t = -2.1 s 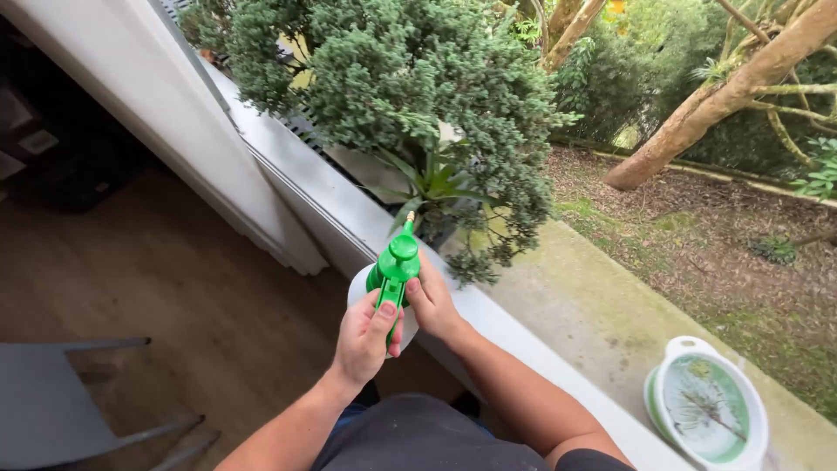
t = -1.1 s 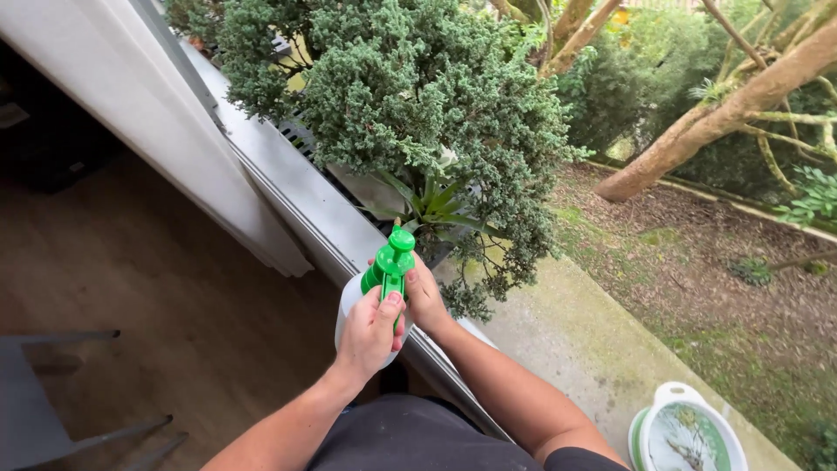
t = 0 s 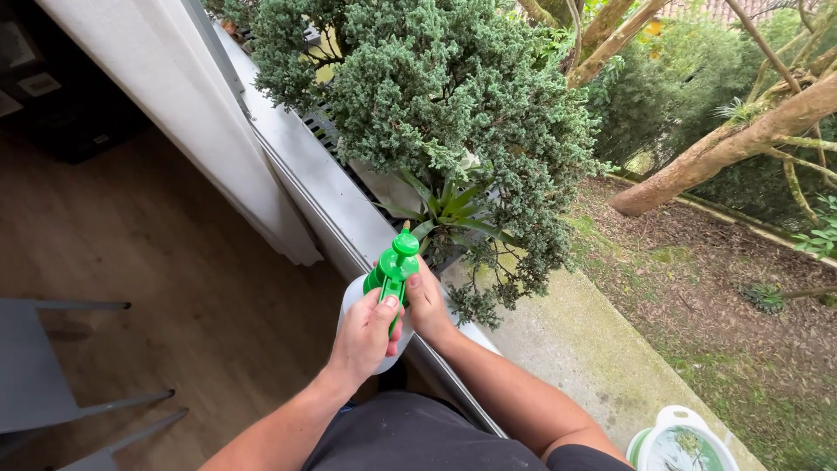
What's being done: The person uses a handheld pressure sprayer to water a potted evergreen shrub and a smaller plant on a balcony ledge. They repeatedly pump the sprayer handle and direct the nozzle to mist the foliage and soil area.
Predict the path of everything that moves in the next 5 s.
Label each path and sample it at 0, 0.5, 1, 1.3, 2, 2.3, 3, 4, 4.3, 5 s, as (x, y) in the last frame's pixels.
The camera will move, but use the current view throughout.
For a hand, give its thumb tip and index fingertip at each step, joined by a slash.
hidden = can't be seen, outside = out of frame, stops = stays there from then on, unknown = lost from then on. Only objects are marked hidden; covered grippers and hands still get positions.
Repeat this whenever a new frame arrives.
green and white pressure sprayer: (386, 296) (361, 298) (363, 299) (380, 299) (401, 309) (403, 309) (416, 301) (413, 289) (407, 291) (385, 290)
left hand: (392, 297)/(401, 318) (366, 296)/(376, 319) (371, 300)/(379, 322) (390, 302)/(396, 326) (423, 305)/(425, 335) (423, 306)/(427, 334) (438, 302)/(440, 329) (436, 294)/(437, 314) (423, 297)/(424, 315) (391, 298)/(398, 318)
right hand: (408, 271)/(382, 256) (379, 272)/(355, 259) (381, 271)/(356, 258) (403, 275)/(378, 257) (440, 281)/(404, 271) (440, 281)/(404, 274) (456, 275)/(418, 264) (453, 267)/(414, 249) (440, 266)/(405, 257) (411, 270)/(382, 258)

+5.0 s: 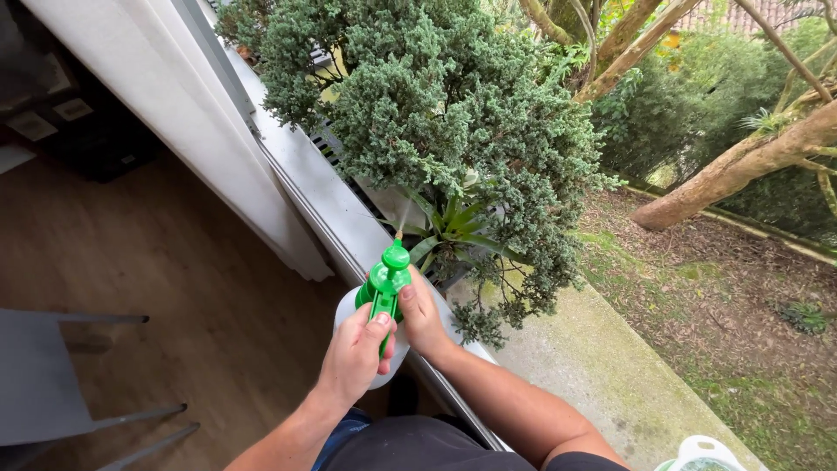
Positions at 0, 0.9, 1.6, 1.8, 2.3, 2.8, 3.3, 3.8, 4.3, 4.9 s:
green and white pressure sprayer: (379, 307) (302, 248) (250, 215) (245, 216) (246, 217) (231, 193) (244, 178) (254, 182) stops
left hand: (385, 316)/(392, 336) (296, 250)/(299, 272) (240, 217)/(240, 240) (238, 211)/(242, 236) (240, 213)/(242, 236) (226, 188)/(233, 213) (249, 202)/(234, 182) (276, 197)/(259, 175) (273, 187)/(263, 145) (273, 197)/(269, 158)
right hand: (405, 288)/(378, 275) (319, 236)/(316, 223) (262, 202)/(271, 194) (260, 196)/(263, 194) (260, 193)/(260, 195) (247, 166)/(246, 173) (251, 147)/(256, 143) (273, 145)/(262, 150) (277, 146)/(266, 153) (274, 146)/(259, 157)

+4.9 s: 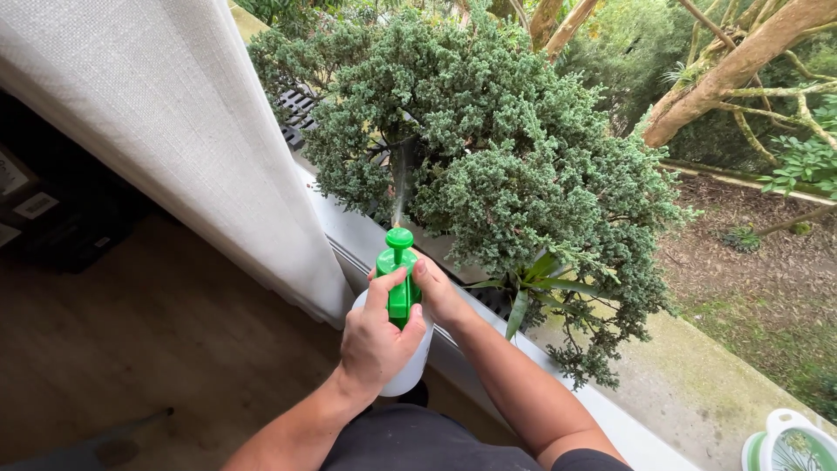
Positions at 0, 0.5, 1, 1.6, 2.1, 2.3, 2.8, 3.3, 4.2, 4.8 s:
green and white pressure sprayer: (395, 307) (396, 305) (417, 294) (416, 286) (416, 285) (416, 286) (413, 292) (410, 295) (409, 299) (407, 292)
left hand: (415, 311)/(400, 271) (412, 312)/(399, 275) (437, 297)/(422, 265) (439, 286)/(427, 256) (440, 285)/(425, 258) (439, 286)/(426, 257) (437, 293)/(423, 263) (434, 296)/(420, 264) (431, 303)/(419, 274) (429, 299)/(412, 267)
right hand: (417, 264)/(380, 268) (421, 272)/(386, 260) (437, 253)/(399, 259) (440, 245)/(399, 251) (440, 245)/(400, 253) (439, 247)/(399, 254) (436, 252)/(400, 258) (435, 253)/(399, 259) (435, 259)/(398, 264) (432, 253)/(395, 255)

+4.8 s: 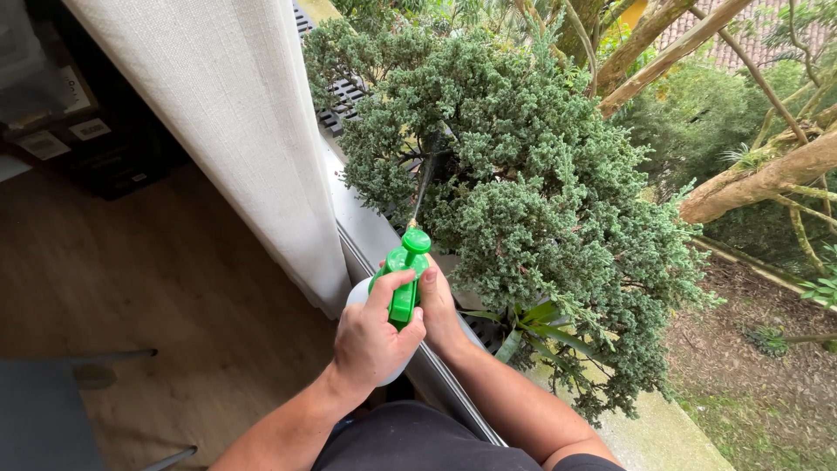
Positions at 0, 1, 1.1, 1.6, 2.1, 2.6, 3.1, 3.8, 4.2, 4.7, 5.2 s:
green and white pressure sprayer: (395, 301) (395, 297) (395, 299) (393, 315) (385, 314) (383, 317) (381, 305) (352, 241) (360, 237) (373, 242) (367, 248)
left hand: (415, 313)/(407, 277) (416, 308)/(410, 273) (415, 310)/(410, 274) (408, 323)/(409, 289) (399, 318)/(397, 281) (398, 320)/(397, 279) (393, 312)/(397, 275) (366, 259)/(383, 226) (378, 255)/(390, 226) (393, 254)/(401, 226) (385, 254)/(392, 224)
right hand: (429, 269)/(394, 262) (429, 266)/(394, 260) (430, 266)/(391, 261) (424, 281)/(395, 272) (416, 276)/(384, 273) (417, 278)/(388, 274) (409, 276)/(384, 256) (386, 234)/(365, 216) (396, 229)/(372, 212) (408, 228)/(379, 213) (400, 228)/(368, 216)

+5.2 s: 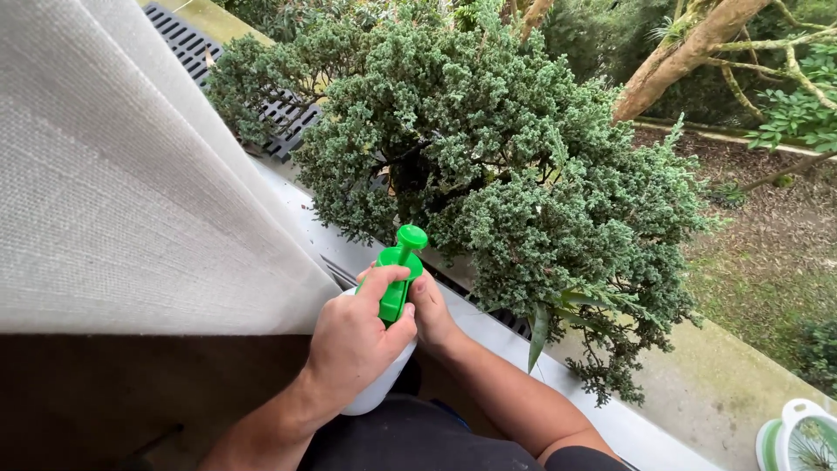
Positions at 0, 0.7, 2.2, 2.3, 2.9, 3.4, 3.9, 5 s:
green and white pressure sprayer: (387, 311) (384, 312) (367, 321) (365, 320) (365, 325) (372, 324) (377, 324) (383, 329)
left hand: (409, 310)/(404, 275) (405, 311)/(402, 269) (388, 318)/(386, 280) (388, 317)/(381, 284) (386, 319)/(379, 290) (392, 321)/(388, 282) (399, 321)/(393, 287) (400, 328)/(397, 285)
right hand: (418, 282)/(373, 270) (418, 282)/(377, 265) (403, 287)/(377, 281) (398, 284)/(365, 273) (397, 286)/(365, 283) (403, 288)/(370, 276) (411, 290)/(378, 276) (413, 297)/(382, 277)

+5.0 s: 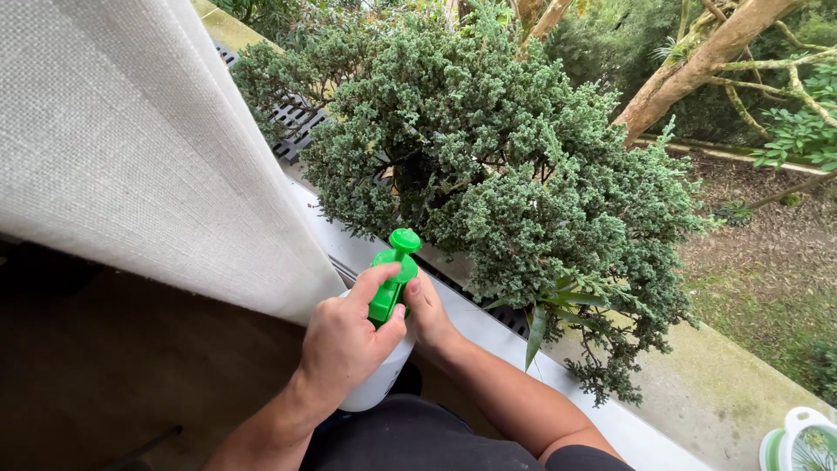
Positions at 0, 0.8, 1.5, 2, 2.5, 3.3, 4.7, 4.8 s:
green and white pressure sprayer: (382, 313) (386, 347) (409, 411) (517, 442) (607, 459) (630, 456) (645, 462) (645, 461)
left hand: (398, 311)/(396, 270) (400, 344)/(397, 314) (431, 421)/(431, 393) (544, 451)/(535, 426) (632, 459)/(621, 435) (660, 455)/(649, 428) (674, 461)/(664, 434) (676, 460)/(663, 436)
right hand: (412, 282)/(383, 266) (414, 319)/(374, 313) (435, 375)/(399, 365) (552, 405)/(494, 406) (644, 418)/(582, 431) (668, 405)/(607, 422) (674, 409)/(619, 429) (674, 407)/(619, 427)

